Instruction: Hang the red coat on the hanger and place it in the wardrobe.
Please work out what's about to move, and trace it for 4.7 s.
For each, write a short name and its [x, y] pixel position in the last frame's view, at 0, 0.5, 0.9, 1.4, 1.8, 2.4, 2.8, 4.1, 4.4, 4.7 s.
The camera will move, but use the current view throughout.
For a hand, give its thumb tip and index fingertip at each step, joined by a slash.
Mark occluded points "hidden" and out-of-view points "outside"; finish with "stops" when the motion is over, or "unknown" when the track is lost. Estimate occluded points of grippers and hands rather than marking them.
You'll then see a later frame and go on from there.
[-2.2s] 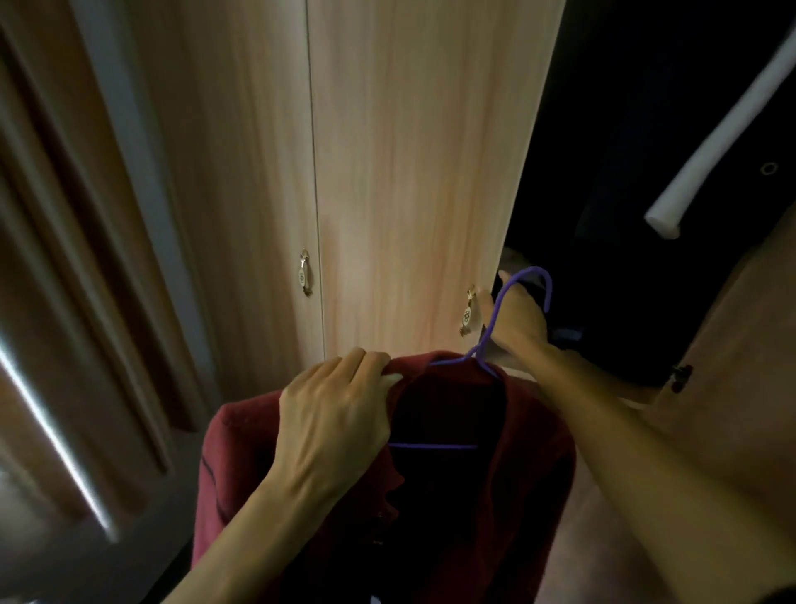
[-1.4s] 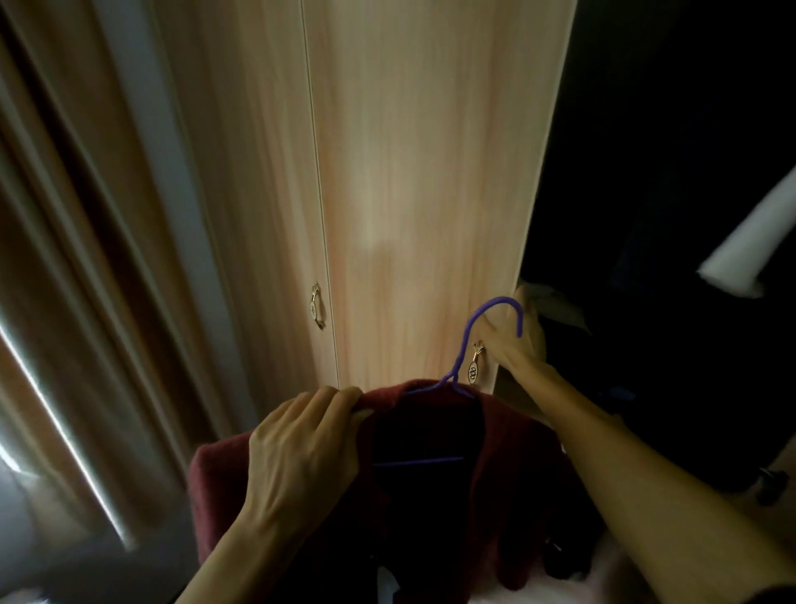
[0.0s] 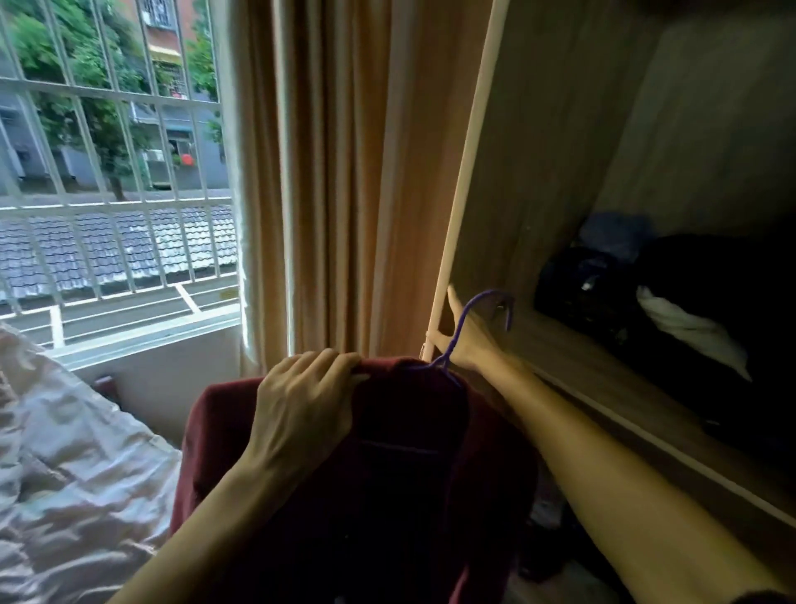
red coat with black trim: [361, 492] [340, 447] [399, 410] [536, 342] [635, 251] [746, 105] outside outside outside outside
purple hanger: [440, 362] [416, 308] [484, 267] [661, 172] [782, 67] outside outside outside outside outside
wooden wardrobe door: [479, 212] [491, 179] [530, 27] stops
left hand: [361, 366]/[354, 364] [340, 326]/[333, 331] [421, 275]/[409, 280] [596, 160]/[573, 173] [722, 60]/[694, 69] outside outside outside outside outside
right hand: [432, 328]/[450, 288] [415, 293]/[426, 266] [521, 271]/[528, 265] [697, 211]/[705, 194] outside outside outside outside outside outside

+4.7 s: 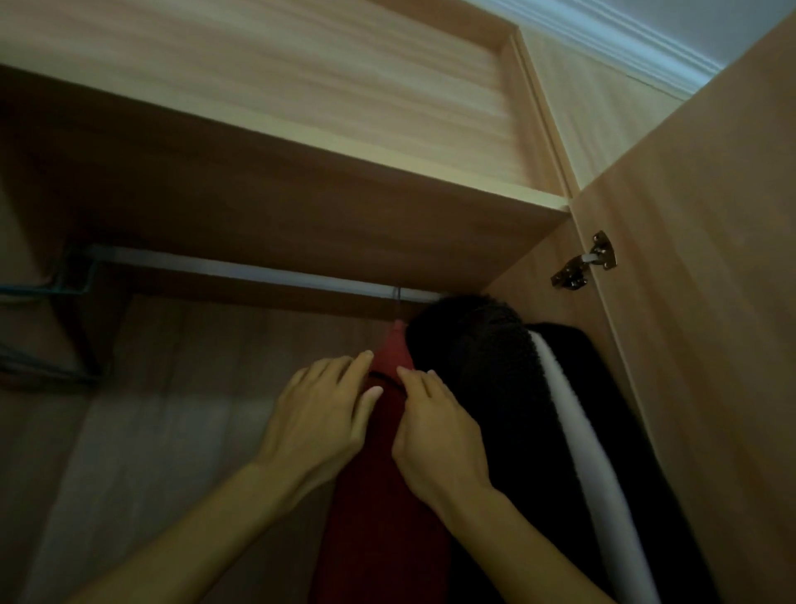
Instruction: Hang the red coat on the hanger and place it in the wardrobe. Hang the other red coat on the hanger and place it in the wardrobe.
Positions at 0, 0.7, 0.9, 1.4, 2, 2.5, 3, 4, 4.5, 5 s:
left hand: [376, 387]/[364, 360] outside unknown
right hand: [407, 403]/[400, 355] outside unknown

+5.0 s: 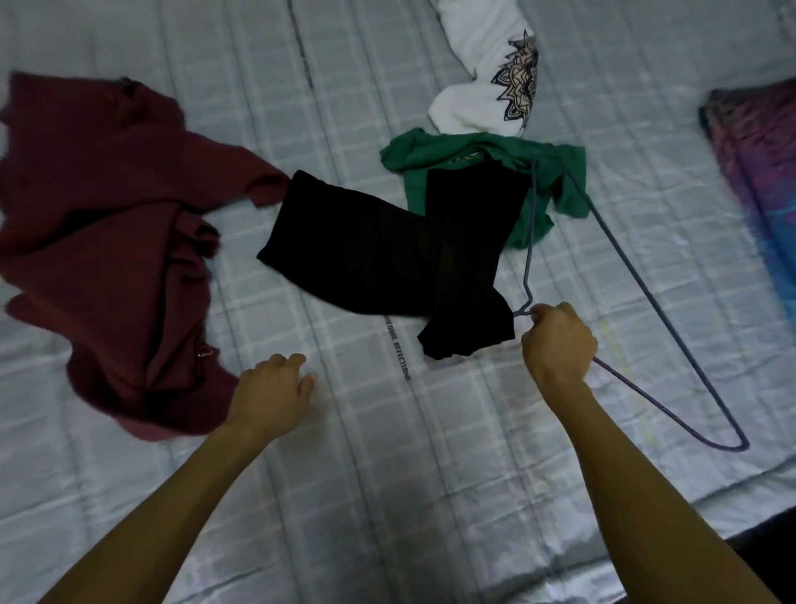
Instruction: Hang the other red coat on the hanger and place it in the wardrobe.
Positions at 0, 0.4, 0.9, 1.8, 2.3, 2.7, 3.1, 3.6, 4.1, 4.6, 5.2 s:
dark red collared coat with metal buttons: [124, 243] [124, 243] [124, 243] [124, 243] [87, 242] [116, 315] [227, 343] [239, 331] [157, 374] [174, 432] [503, 493]
purple hanger: [585, 311] [478, 254] [429, 331] [297, 298] [270, 294] [322, 320] [395, 372] [437, 401] [484, 438] [635, 595] hidden
left hand: [312, 374]/[302, 356] [274, 377]/[263, 361] [242, 393]/[237, 389] [164, 310]/[68, 275] [97, 280]/[111, 291] [301, 394]/[292, 403] [316, 441]/[310, 406] [354, 468]/[355, 483] [401, 346]/[435, 351] unknown
right hand: [548, 334]/[536, 319] [439, 289]/[433, 278] [422, 331]/[421, 315] [275, 289]/[279, 282] [242, 288]/[266, 333] [303, 291]/[307, 328] [394, 345]/[401, 406] [439, 388]/[444, 432] [412, 466]/[455, 411] unknown

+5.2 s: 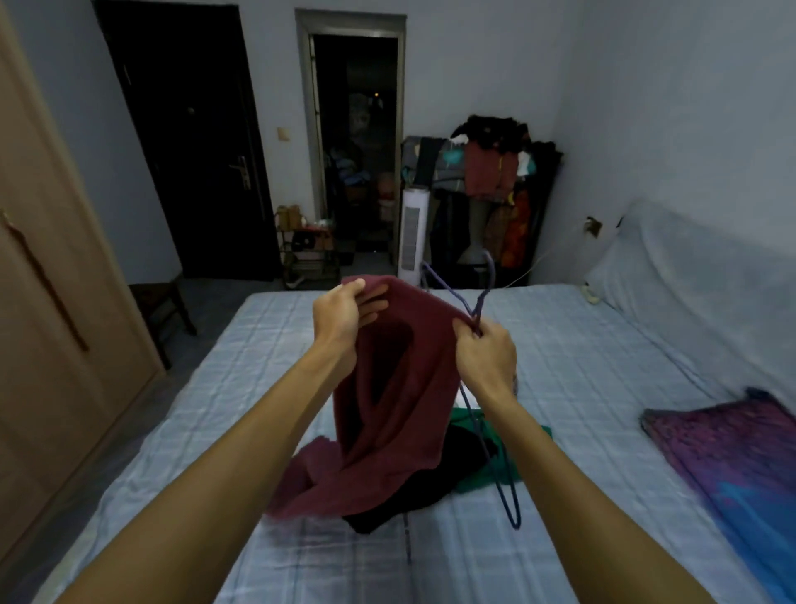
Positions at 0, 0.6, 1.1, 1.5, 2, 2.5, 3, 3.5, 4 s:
dark red collared coat with metal buttons: [388, 405] [437, 406] [404, 482] [379, 493] [357, 485] [389, 478] [390, 456] [376, 482] [384, 469]
purple hanger: [479, 361] [530, 244] [515, 368] [473, 392] [479, 386] [447, 404] [450, 372] [449, 348] [432, 354]
left hand: [362, 287]/[380, 284] [426, 318]/[430, 327] [399, 335]/[405, 344] [343, 340]/[346, 349] [318, 340]/[323, 340] [408, 350]/[417, 353] [436, 337]/[419, 328] [420, 338]/[414, 315] [405, 344]/[385, 337]
right hand: [459, 319]/[457, 339] [519, 213]/[514, 225] [505, 316]/[512, 358] [475, 353]/[468, 380] [486, 355]/[480, 387] [448, 370]/[450, 407] [459, 336]/[466, 375] [435, 432]/[434, 419] [457, 461]/[447, 452]

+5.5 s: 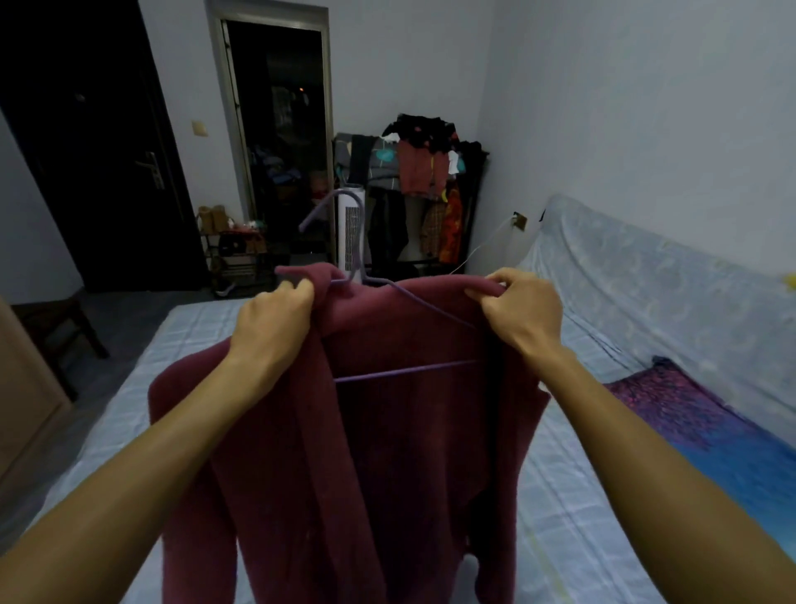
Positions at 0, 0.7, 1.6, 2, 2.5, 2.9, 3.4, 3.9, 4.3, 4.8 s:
dark red collared coat with metal buttons: [361, 448] [374, 441] [378, 390] [389, 388] [388, 401] [358, 397] [333, 403] [359, 368] [364, 384] [382, 392]
purple hanger: [361, 305] [385, 309] [375, 244] [377, 243] [380, 269] [344, 254] [328, 269] [339, 230] [356, 239] [378, 241]
left hand: [301, 299]/[305, 282] [335, 316]/[337, 297] [277, 248]/[283, 247] [286, 259]/[274, 223] [344, 265]/[337, 271] [308, 244]/[303, 243] [299, 272]/[287, 266] [300, 228]/[296, 223] [300, 244]/[293, 249] [293, 283]/[284, 270]
right hand: [467, 284]/[478, 283] [396, 301]/[403, 293] [454, 265]/[471, 275] [458, 261]/[471, 274] [484, 235]/[487, 299] [505, 302]/[484, 294] [475, 273]/[468, 267] [449, 246]/[441, 244] [433, 252]/[427, 252] [452, 259]/[441, 260]

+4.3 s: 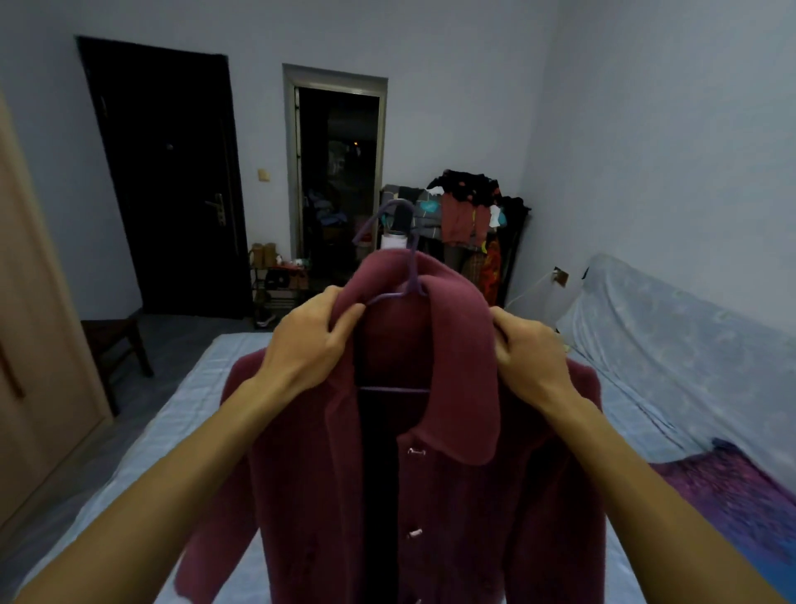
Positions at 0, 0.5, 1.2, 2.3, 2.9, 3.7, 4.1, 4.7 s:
dark red collared coat with metal buttons: [404, 448] [421, 458] [372, 446] outside hidden hidden hidden hidden
purple hanger: [408, 301] [429, 304] [401, 295] outside hidden hidden hidden hidden
left hand: [357, 304]/[348, 306] [345, 338]/[336, 323] [304, 318]/[289, 328] unknown
right hand: [483, 320]/[476, 318] [501, 328]/[489, 327] [446, 321]/[454, 294] outside unknown

